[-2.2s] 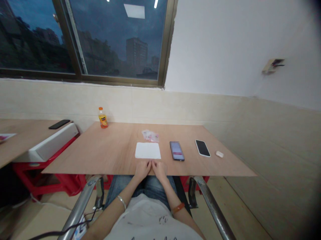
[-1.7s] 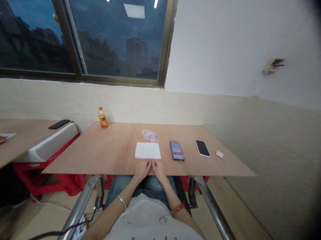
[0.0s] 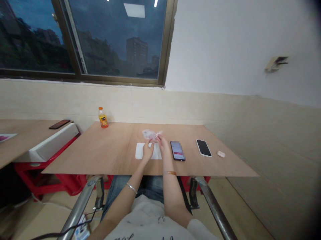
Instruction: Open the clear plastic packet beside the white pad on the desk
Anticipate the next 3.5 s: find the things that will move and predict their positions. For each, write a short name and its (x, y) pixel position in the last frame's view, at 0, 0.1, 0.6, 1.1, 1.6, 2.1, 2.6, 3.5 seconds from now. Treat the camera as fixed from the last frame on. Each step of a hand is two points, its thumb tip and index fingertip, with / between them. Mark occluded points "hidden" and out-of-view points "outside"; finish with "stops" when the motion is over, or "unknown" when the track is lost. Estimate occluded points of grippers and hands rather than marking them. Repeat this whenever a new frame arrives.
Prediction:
clear plastic packet: (156, 137) (155, 138) (153, 140) (152, 140) (151, 139) stops
right hand: (156, 133)/(155, 133) (154, 136)/(153, 136) (154, 139)/(152, 139) (153, 138)/(152, 141) (152, 138)/(151, 139) (152, 138)/(152, 141) (151, 138)/(149, 142) (149, 137)/(147, 140)

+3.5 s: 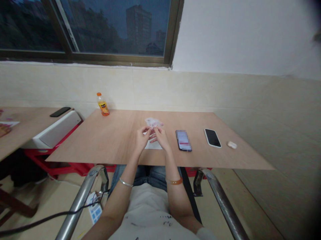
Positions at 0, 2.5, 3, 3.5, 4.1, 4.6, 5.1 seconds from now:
clear plastic packet: (152, 129) (166, 135) (164, 138) (166, 139) (166, 138) (165, 136) (135, 133)
small pink pieces: hidden (148, 134) hidden hidden hidden (150, 141) hidden
left hand: (152, 130)/(153, 131) (146, 131)/(150, 130) (150, 129)/(151, 130) (157, 136)/(156, 137) (157, 137)/(155, 138) (150, 128)/(151, 132) (135, 135)/(133, 137)
right hand: (153, 127)/(150, 131) (170, 133)/(168, 132) (170, 137)/(166, 138) (172, 137)/(167, 138) (173, 137)/(169, 137) (169, 134)/(166, 134) (143, 132)/(144, 126)

